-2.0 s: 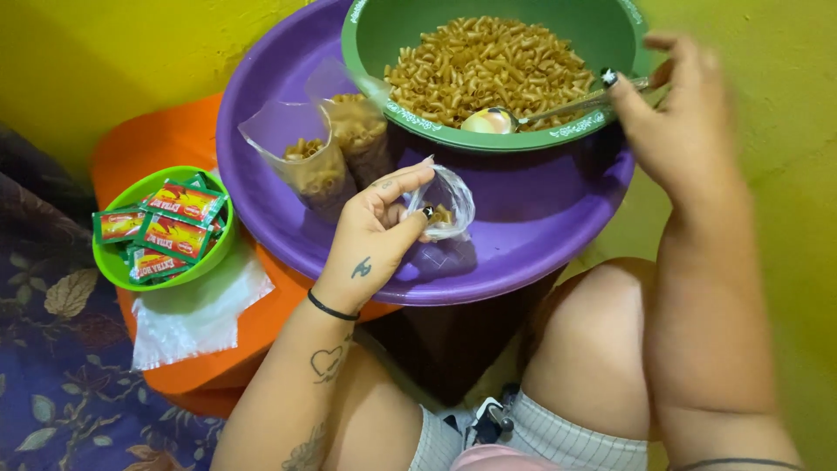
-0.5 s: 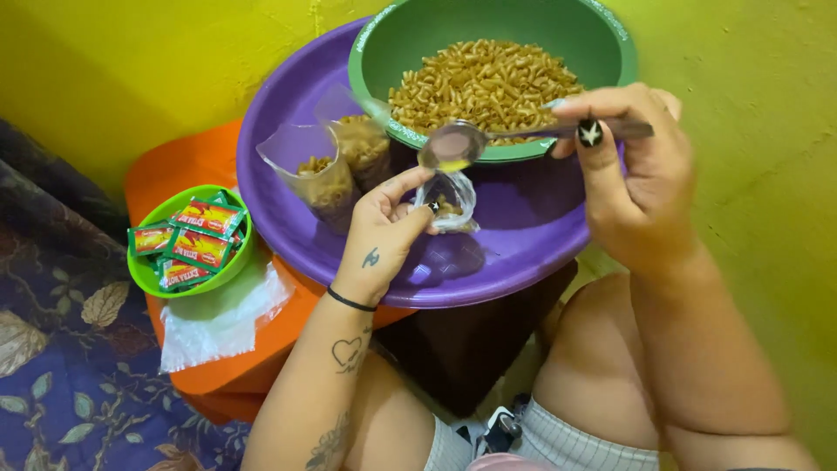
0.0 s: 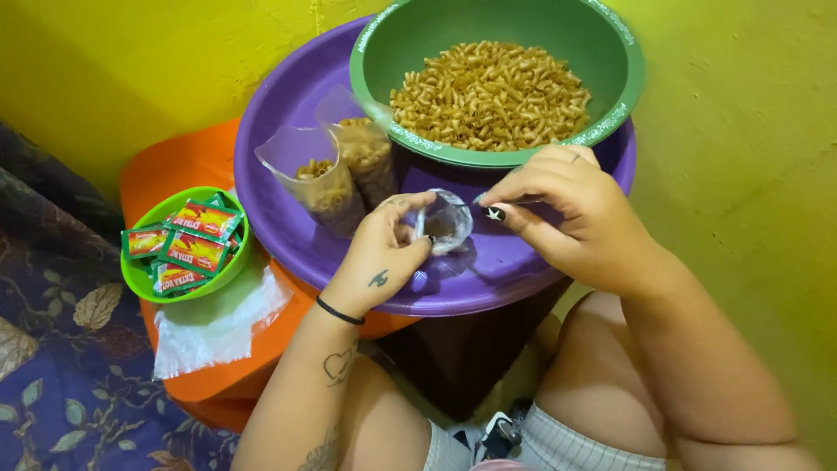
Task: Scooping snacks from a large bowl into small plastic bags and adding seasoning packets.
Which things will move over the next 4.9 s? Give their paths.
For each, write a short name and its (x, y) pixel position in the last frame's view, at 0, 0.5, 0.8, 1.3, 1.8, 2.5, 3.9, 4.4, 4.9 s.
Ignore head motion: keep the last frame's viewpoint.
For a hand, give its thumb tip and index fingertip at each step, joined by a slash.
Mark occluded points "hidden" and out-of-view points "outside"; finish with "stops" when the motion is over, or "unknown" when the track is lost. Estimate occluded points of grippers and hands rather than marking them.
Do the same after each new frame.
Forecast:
metal spoon: (479, 203) (484, 205) (490, 207) (489, 205) (555, 101) (543, 123) (499, 192) (502, 204) (512, 190)
small clear plastic bag with rolled rim: (445, 224) (458, 232) stops
left hand: (418, 247)/(435, 202) (433, 250)/(448, 216) (422, 249)/(448, 214) (422, 246)/(445, 213) (425, 249)/(450, 214) (428, 249)/(451, 212) (447, 242)/(438, 244) (422, 252)/(433, 230) (417, 256)/(425, 223)
right hand: (507, 218)/(489, 205) (511, 213)/(505, 204) (520, 209)/(514, 197) (520, 210)/(513, 199) (588, 94)/(589, 92) (585, 93)/(575, 97) (520, 193)/(525, 190) (528, 194)/(529, 194) (533, 178)/(537, 177)

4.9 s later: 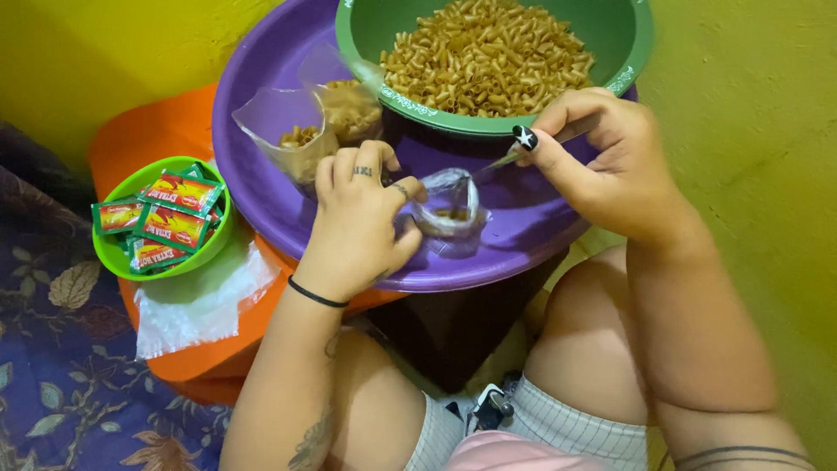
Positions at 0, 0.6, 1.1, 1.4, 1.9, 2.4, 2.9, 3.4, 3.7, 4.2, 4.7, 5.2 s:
metal spoon: (510, 157) (492, 171) (502, 163) (491, 164) (502, 153) (504, 162) (554, 69) (551, 89) (549, 89) (566, 73) (538, 129) (518, 154)
small clear plastic bag with rolled rim: (451, 208) (446, 207) (443, 208) (448, 205) (452, 201) (450, 209) (446, 198) (447, 198) (447, 198) (447, 197) (464, 194) (464, 192)
left hand: (409, 229)/(418, 194) (414, 223)/(419, 203) (410, 201)/(409, 191) (434, 234)/(428, 208) (434, 230)/(435, 205) (425, 232)/(419, 194) (416, 224)/(426, 200) (427, 232)/(426, 200) (411, 233)/(428, 196) (406, 205)/(419, 192) (420, 196)/(432, 177) (424, 205)/(428, 187)
right hand: (533, 143)/(538, 141) (515, 162)/(519, 156) (527, 148)/(530, 144) (513, 150)/(516, 144) (528, 139)/(531, 136) (525, 146)/(526, 143) (617, 52)/(616, 54) (575, 60)/(566, 74) (598, 44)/(592, 52) (629, 20)/(622, 39) (575, 71)/(569, 86) (529, 157)/(536, 156)

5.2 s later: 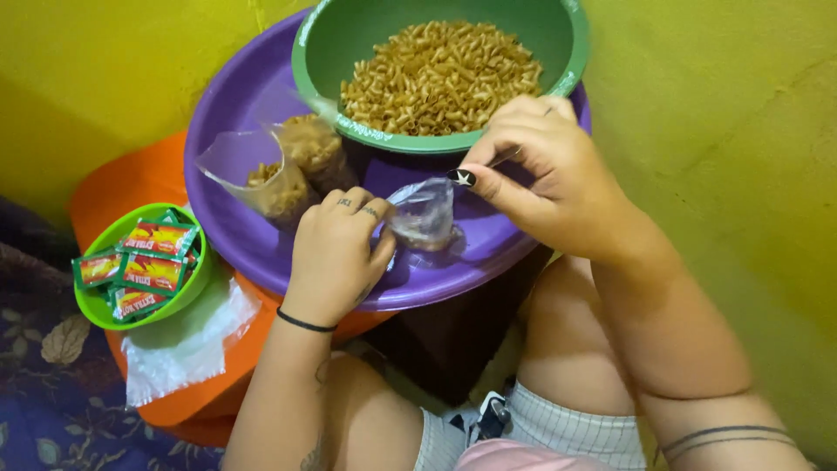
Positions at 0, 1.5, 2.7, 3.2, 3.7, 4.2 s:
metal spoon: (458, 177) (443, 210) (445, 207) (443, 205) (466, 178) (449, 187)
small clear plastic bag with rolled rim: (422, 215) (422, 234) (424, 235) (429, 237) (423, 229) (425, 230)
left hand: (386, 231)/(387, 213) (385, 240)/(389, 229) (390, 251)/(397, 229) (391, 250)/(400, 234) (384, 245)/(386, 238) (387, 244)/(396, 230)
right hand: (468, 179)/(474, 177) (468, 199)/(459, 194) (458, 192)/(459, 194) (457, 192)/(452, 194) (482, 164)/(487, 164) (465, 176)/(468, 171)

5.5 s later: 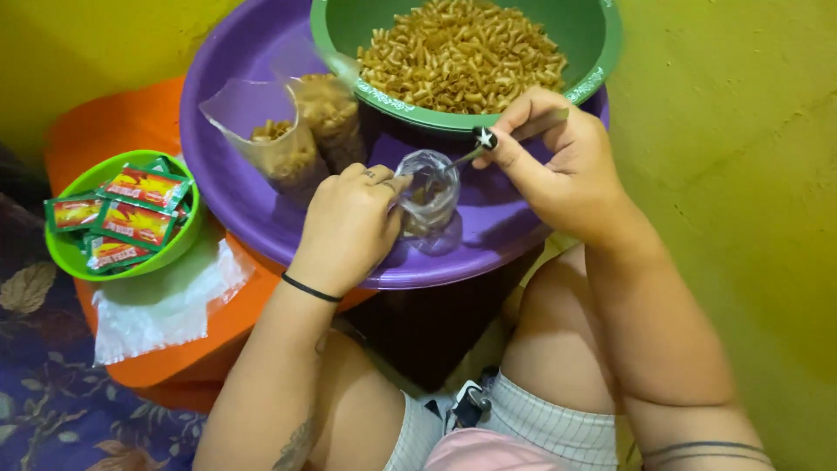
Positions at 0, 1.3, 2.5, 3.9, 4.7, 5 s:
metal spoon: (473, 156) (603, 109) (548, 143) (470, 167) (471, 173) (485, 165)
small clear plastic bag with rolled rim: (428, 196) (445, 201) (421, 180) (427, 179) (442, 197) (444, 201)
left hand: (394, 211)/(404, 188) (414, 212)/(419, 200) (393, 185)/(399, 166) (402, 200)/(400, 188) (438, 231)/(421, 211) (441, 243)/(424, 205)
right hand: (479, 138)/(487, 145) (649, 90)/(639, 97) (583, 118)/(577, 116) (486, 165)/(488, 174) (487, 168)/(490, 179) (503, 155)/(502, 170)

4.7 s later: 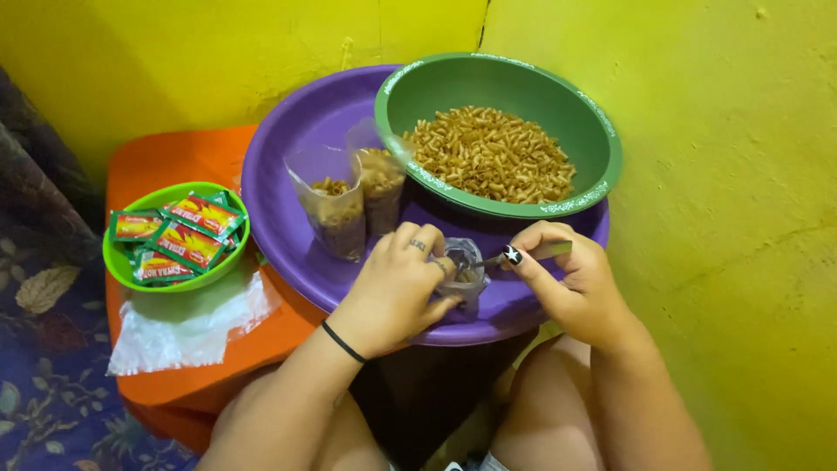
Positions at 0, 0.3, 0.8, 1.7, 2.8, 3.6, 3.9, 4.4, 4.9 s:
metal spoon: (494, 259) (508, 255) (500, 251) (501, 255) (518, 245) (531, 229) (556, 178) (540, 188) (558, 186)
left hand: (451, 304)/(439, 283) (453, 315)/(444, 278) (440, 289)/(441, 273) (432, 297)/(435, 278) (430, 301)/(434, 263) (416, 271)/(426, 252) (418, 279)/(422, 264) (418, 290)/(423, 265) (409, 278)/(417, 267)
right hand: (509, 257)/(510, 267) (526, 249)/(523, 261) (513, 242)/(515, 252) (514, 239)/(515, 256) (527, 232)/(525, 246) (557, 219)/(556, 231) (581, 175)/(570, 184) (568, 162)/(552, 178) (608, 155)/(588, 175)

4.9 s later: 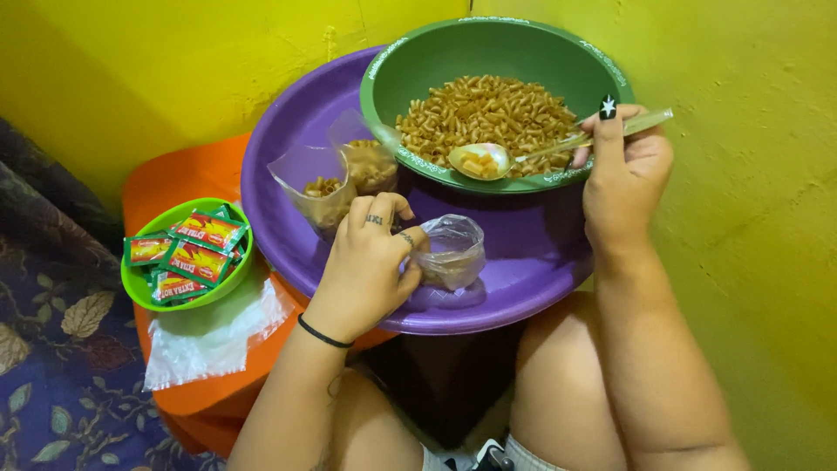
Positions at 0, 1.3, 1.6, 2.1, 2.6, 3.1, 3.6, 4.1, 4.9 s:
metal spoon: (556, 148) (493, 231) (503, 220) (494, 222) (504, 217) (508, 217) (508, 216) (488, 221) (505, 222)
small clear plastic bag with rolled rim: (450, 253) (453, 249) (449, 250) (456, 250) (448, 234) (448, 242) (447, 242) (445, 239) (457, 248)
left hand: (409, 266)/(415, 254) (432, 267)/(434, 256) (438, 284)/(435, 248) (435, 268)/(435, 251) (410, 236)/(414, 231) (413, 233)/(413, 230) (439, 275)/(435, 244) (426, 262)/(428, 244) (422, 262)/(424, 247)
right hand: (607, 104)/(588, 130) (511, 229)/(516, 239) (515, 218)/(516, 233) (508, 218)/(513, 227) (521, 209)/(526, 217) (521, 211)/(525, 225) (520, 212)/(523, 227) (499, 219)/(504, 230) (519, 211)/(523, 224)

